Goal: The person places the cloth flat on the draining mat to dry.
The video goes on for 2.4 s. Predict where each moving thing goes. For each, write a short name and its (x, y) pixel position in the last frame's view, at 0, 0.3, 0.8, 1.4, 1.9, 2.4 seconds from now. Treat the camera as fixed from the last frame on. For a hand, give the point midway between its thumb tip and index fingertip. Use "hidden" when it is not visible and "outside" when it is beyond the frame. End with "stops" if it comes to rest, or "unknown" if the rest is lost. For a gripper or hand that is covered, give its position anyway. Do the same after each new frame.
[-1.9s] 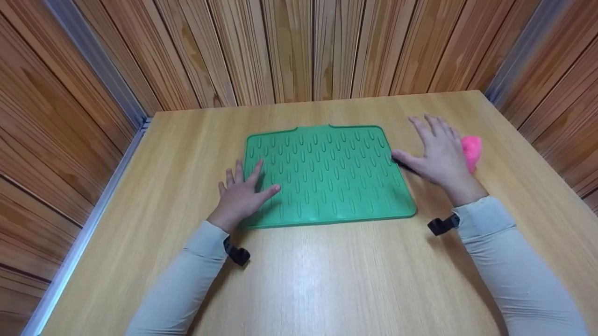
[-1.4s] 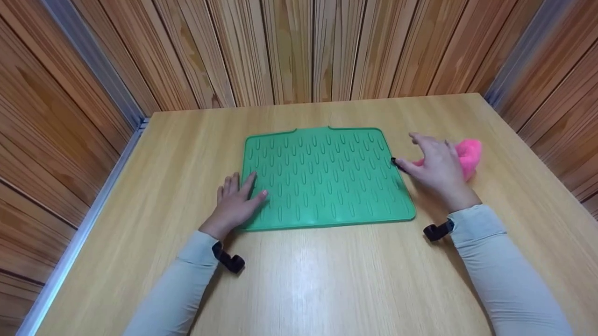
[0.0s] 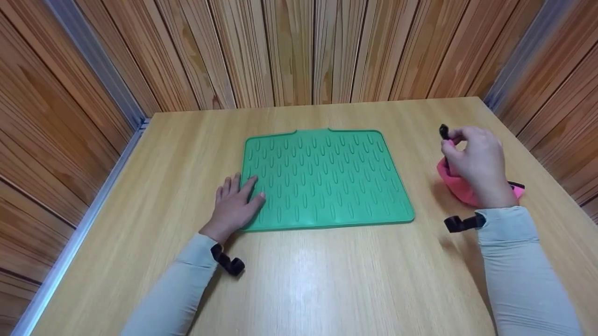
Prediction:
pink cloth with black trim: (462, 185) (468, 182) (458, 183) (441, 162) (421, 151) (395, 125)
right hand: (451, 142) (465, 134) (474, 122) (475, 85) (458, 42) (434, 6)

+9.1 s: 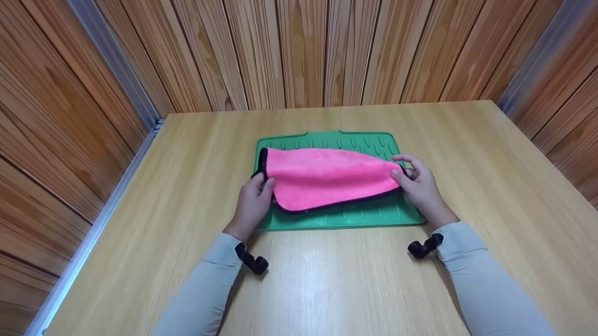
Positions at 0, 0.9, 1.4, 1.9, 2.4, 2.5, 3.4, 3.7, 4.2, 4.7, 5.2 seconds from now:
left hand: (280, 183) (275, 186) (273, 165) (275, 164) (279, 173) (280, 171) (271, 142) (274, 142) (284, 156) (286, 149) (286, 156)
right hand: (395, 167) (380, 186) (374, 157) (384, 152) (380, 174) (378, 174) (385, 139) (381, 136) (376, 147) stops

